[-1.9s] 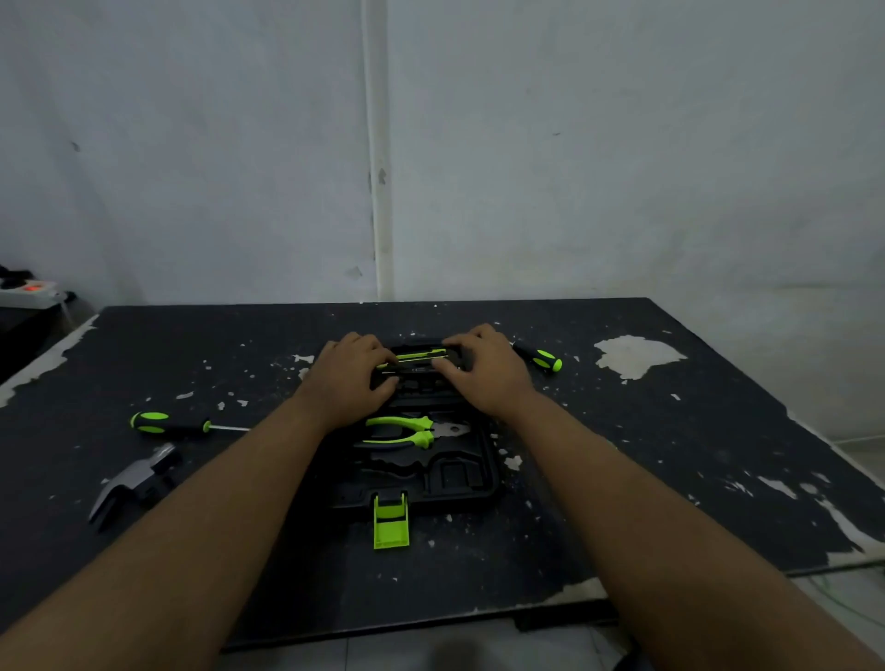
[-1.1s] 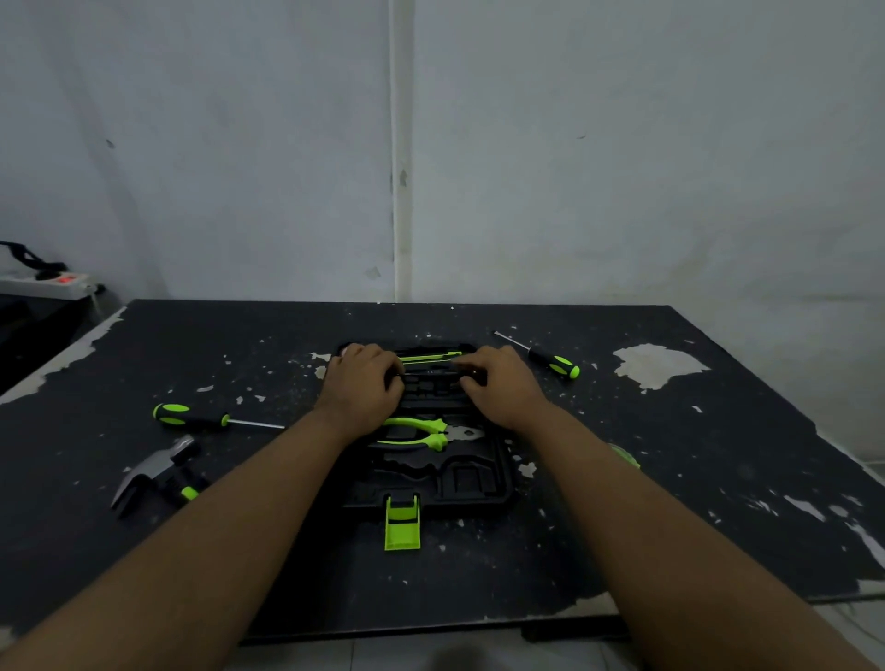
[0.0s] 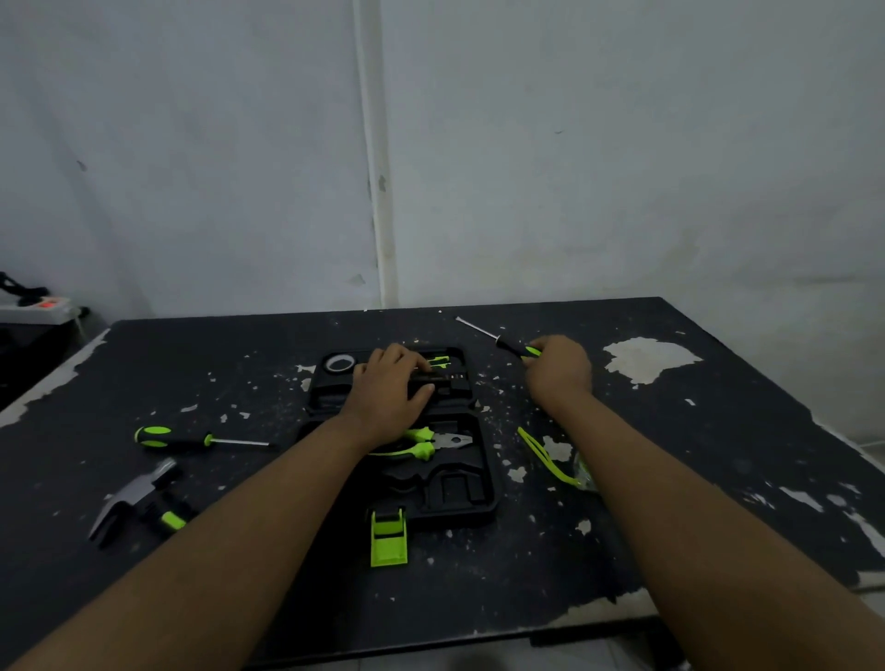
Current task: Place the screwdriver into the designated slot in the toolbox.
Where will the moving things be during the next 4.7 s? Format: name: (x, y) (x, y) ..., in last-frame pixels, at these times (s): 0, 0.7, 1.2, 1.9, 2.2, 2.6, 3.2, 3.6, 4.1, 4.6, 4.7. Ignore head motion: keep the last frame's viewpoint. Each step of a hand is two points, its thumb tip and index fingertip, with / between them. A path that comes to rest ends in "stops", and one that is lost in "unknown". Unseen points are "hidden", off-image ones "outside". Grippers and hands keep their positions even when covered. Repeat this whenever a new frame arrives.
green and black screwdriver: (509, 346) (398, 381) (394, 395) (397, 403) (393, 407) (386, 408) (382, 408) (380, 412) (339, 434) stops
green and black screwdriver: (199, 440) (199, 440) (199, 440) (199, 440) (199, 440) (199, 440) (199, 440) (199, 440) (199, 440) (219, 438) (213, 439)
left hand: (431, 384)/(427, 370) (340, 394)/(341, 366) (341, 391)/(344, 398) (344, 396)/(348, 400) (347, 397)/(356, 395) (354, 403)/(367, 396) (377, 416)/(375, 405) (378, 412)/(374, 404) (337, 420)/(344, 389) (224, 437)/(228, 415) (211, 443)/(215, 424)
right hand: (536, 362)/(530, 355) (441, 385)/(436, 366) (447, 391)/(441, 375) (449, 396)/(438, 385) (438, 395)/(429, 384) (415, 399)/(412, 390) (412, 399)/(410, 403) (411, 396)/(412, 405) (404, 405)/(396, 389) (285, 435)/(294, 415) (273, 437)/(285, 418)

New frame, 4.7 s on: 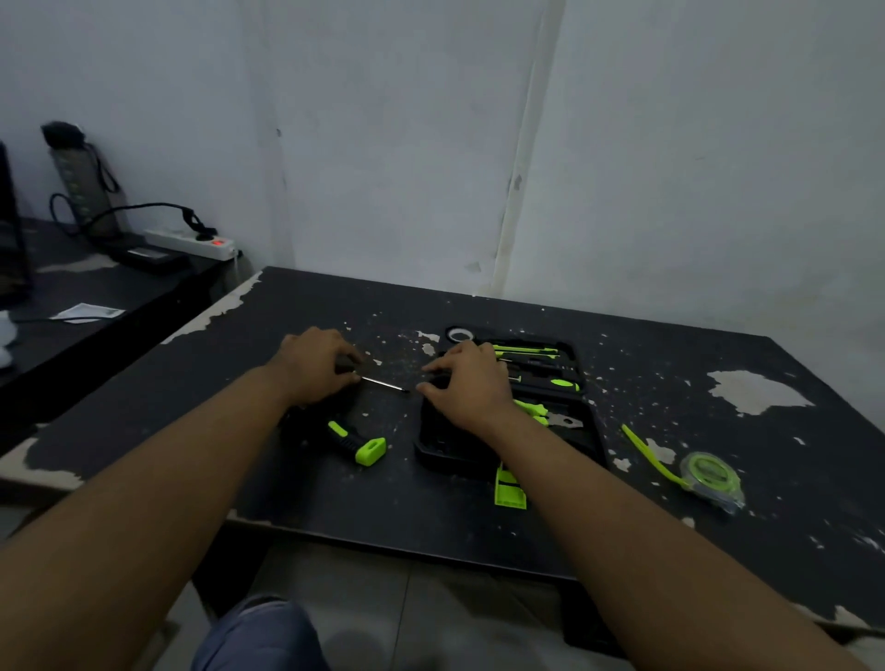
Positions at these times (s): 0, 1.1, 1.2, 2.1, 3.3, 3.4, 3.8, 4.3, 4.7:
green and black screwdriver: (355, 375) (438, 340) (450, 338) (494, 355) (493, 362) stops
left hand: (361, 377)/(363, 362) (436, 336)/(438, 335) (446, 335)/(449, 335) (469, 356)/(474, 338) (466, 362)/(468, 353) (473, 363)/(470, 354) (497, 370)/(480, 358) (495, 370)/(488, 358) (443, 359)/(453, 348)
right hand: (418, 382)/(424, 369) (488, 346)/(483, 339) (501, 346)/(496, 340) (551, 371)/(547, 369) (552, 367)/(542, 371) (554, 365)/(546, 376) (557, 370)/(570, 398) (565, 369)/(582, 396) (554, 369)/(568, 395)

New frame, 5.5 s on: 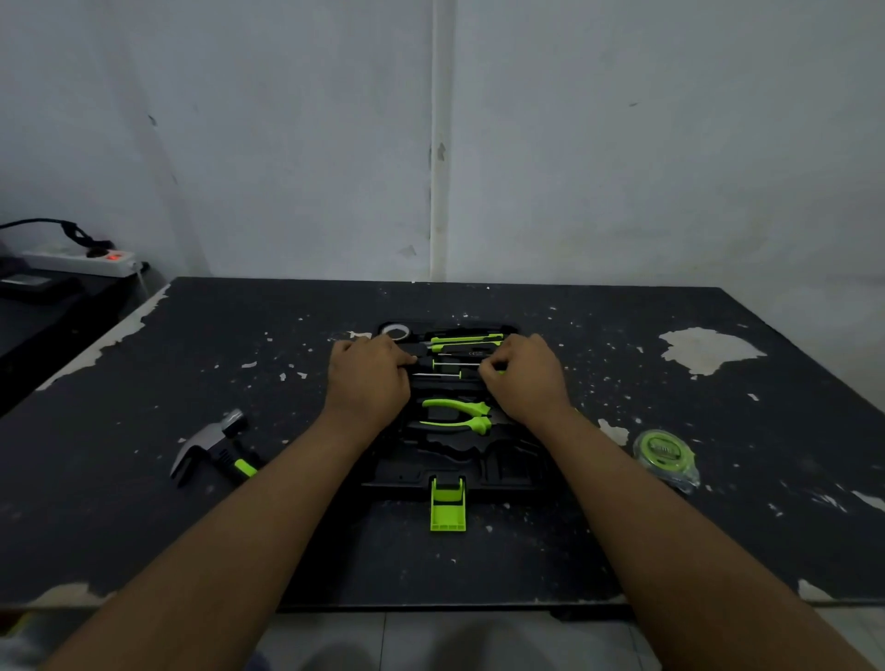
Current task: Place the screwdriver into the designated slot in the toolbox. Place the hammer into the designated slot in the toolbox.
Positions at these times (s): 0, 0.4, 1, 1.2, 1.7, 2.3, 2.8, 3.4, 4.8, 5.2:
claw hammer with green and black handle: (228, 455) (228, 455) (228, 455) (228, 455) (228, 455) (234, 465) (271, 399) (388, 407) (427, 446) (428, 446)
left hand: (394, 367)/(412, 359) (394, 367)/(409, 364) (393, 368)/(411, 360) (368, 378)/(382, 358) (247, 416)/(231, 377) (235, 409)/(230, 428) (260, 343)/(253, 359) (362, 349)/(369, 369) (416, 434)/(387, 411) (418, 437)/(384, 415)
right hand: (488, 362)/(493, 381) (482, 362)/(488, 381) (481, 364)/(491, 383) (480, 370)/(477, 370) (273, 448)/(290, 416) (264, 508)/(286, 468) (317, 434)/(324, 405) (433, 452)/(438, 423) (482, 474)/(476, 449) (483, 476)/(476, 447)

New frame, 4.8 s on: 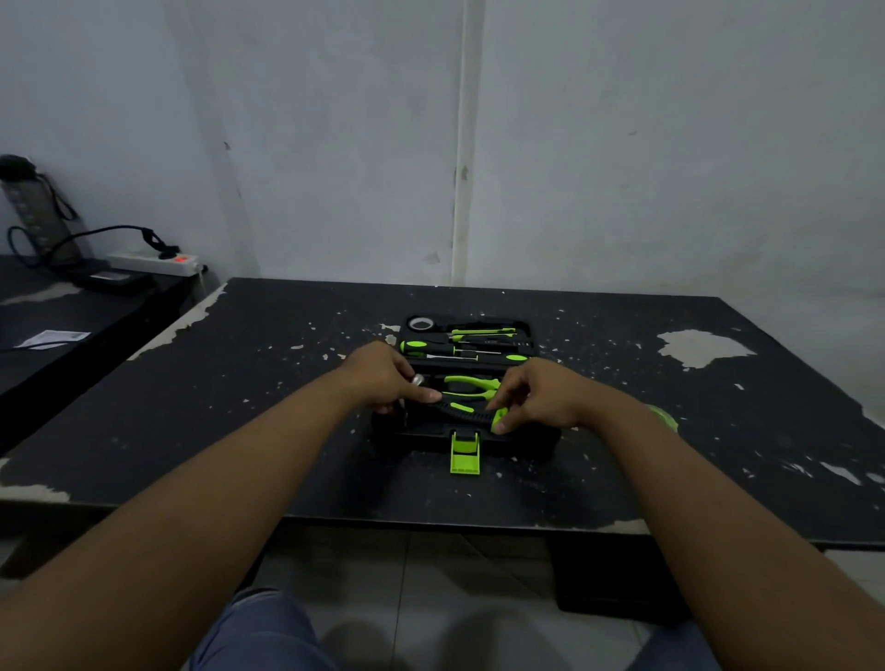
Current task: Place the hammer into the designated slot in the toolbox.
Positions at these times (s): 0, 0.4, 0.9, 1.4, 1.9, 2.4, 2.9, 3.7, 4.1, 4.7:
claw hammer with green and black handle: (449, 404) (450, 405) (449, 405) (441, 405) (440, 405) (437, 406) (434, 406) (431, 394) (432, 403) (433, 405)
left hand: (440, 397)/(415, 382) (441, 400)/(412, 386) (441, 401)/(407, 387) (414, 416)/(402, 381) (417, 414)/(402, 381) (432, 399)/(405, 375) (433, 407)/(409, 372) (408, 378)/(390, 380) (415, 410)/(399, 380) (422, 407)/(402, 375)
right hand: (494, 431)/(490, 412) (495, 432)/(489, 412) (493, 428)/(488, 412) (485, 418)/(480, 406) (486, 415)/(480, 404) (493, 412)/(487, 400) (475, 411)/(476, 409) (471, 407)/(469, 408) (469, 419)/(464, 408) (464, 420)/(467, 413)

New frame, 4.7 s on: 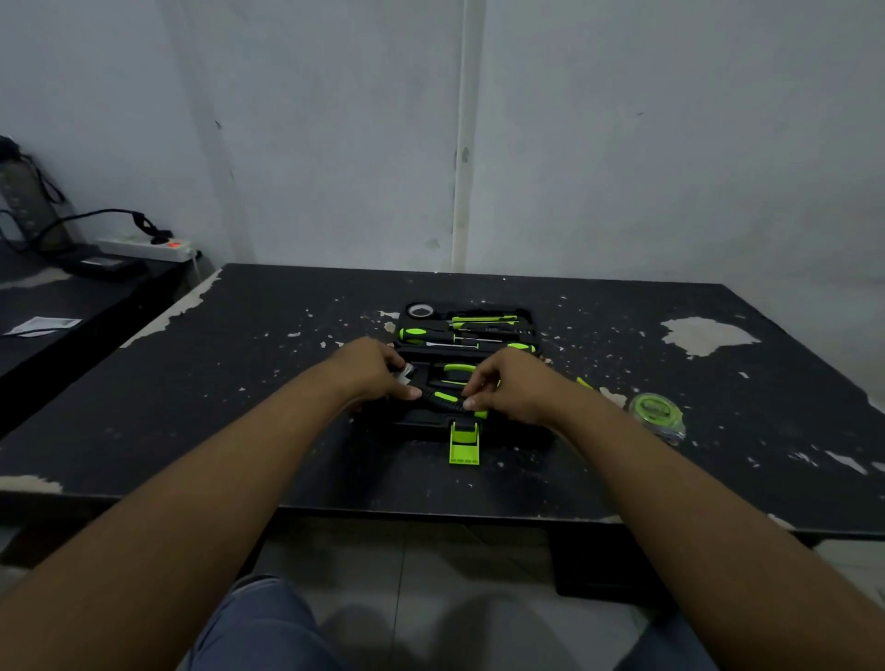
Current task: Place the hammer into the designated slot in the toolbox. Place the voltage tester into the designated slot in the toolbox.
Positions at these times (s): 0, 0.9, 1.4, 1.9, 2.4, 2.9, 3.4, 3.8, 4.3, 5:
claw hammer with green and black handle: (434, 394) (424, 382) (429, 379) (433, 391) (453, 399) stops
green tape measure with strap: (657, 415) (657, 415) (657, 415) (657, 415) (657, 415) (656, 412) (654, 409) (624, 371) (535, 379) (528, 406)
left hand: (422, 395)/(402, 363) (396, 396)/(407, 368) (395, 398)/(407, 371) (400, 392)/(409, 364) (450, 380)/(448, 348) (588, 404)/(586, 365) (604, 420)/(604, 381) (548, 372)/(557, 338) (502, 371)/(504, 353) (489, 392)/(495, 367)
right hand: (465, 409)/(468, 402) (453, 401)/(435, 378) (454, 401)/(437, 386) (451, 394)/(446, 387) (502, 380)/(494, 369) (617, 394)/(620, 365) (621, 408)/(640, 375) (585, 366)/(602, 349) (514, 390)/(520, 363) (514, 420)/(507, 391)

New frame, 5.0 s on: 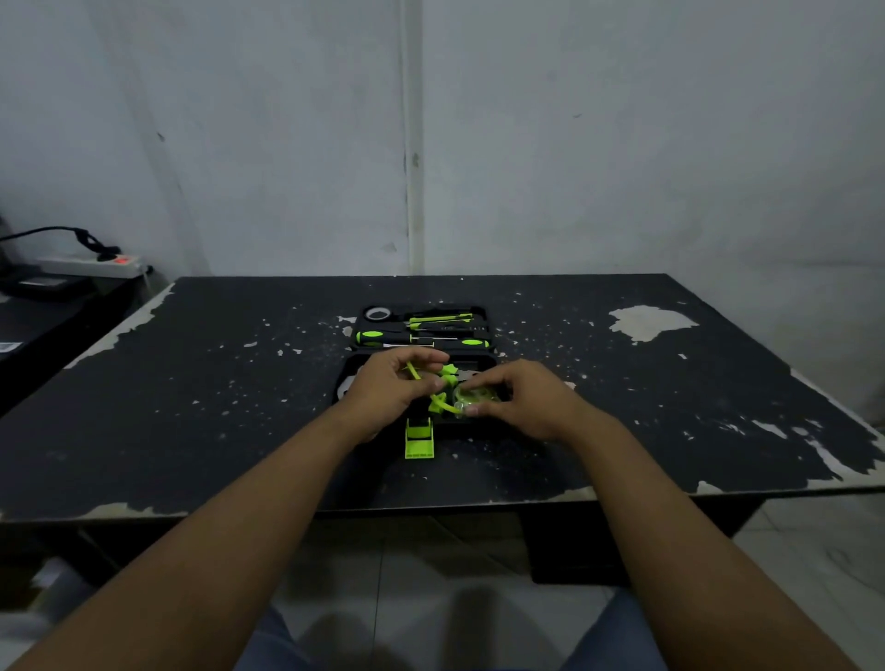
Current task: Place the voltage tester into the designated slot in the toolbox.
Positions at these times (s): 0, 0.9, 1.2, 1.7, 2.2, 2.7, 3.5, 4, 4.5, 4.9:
green tape measure with strap: (476, 397) (477, 400) (471, 399) (474, 397) (471, 397) (471, 394) (467, 396) (467, 394) (458, 407) (463, 403)
left hand: (441, 388)/(446, 363) (445, 386)/(450, 374) (427, 392)/(431, 381) (411, 406)/(413, 401) (390, 407)/(409, 402) (401, 409)/(416, 406) (388, 396)/(411, 401) (390, 400)/(411, 405) (391, 392)/(406, 387) (396, 375)/(381, 348)
right hand: (465, 412)/(458, 385) (463, 408)/(460, 385) (458, 405)/(441, 380) (445, 410)/(445, 409) (444, 412)/(446, 407) (435, 410)/(437, 404) (439, 411)/(433, 407) (445, 411)/(447, 394) (452, 381)/(445, 362) (446, 378)/(469, 344)

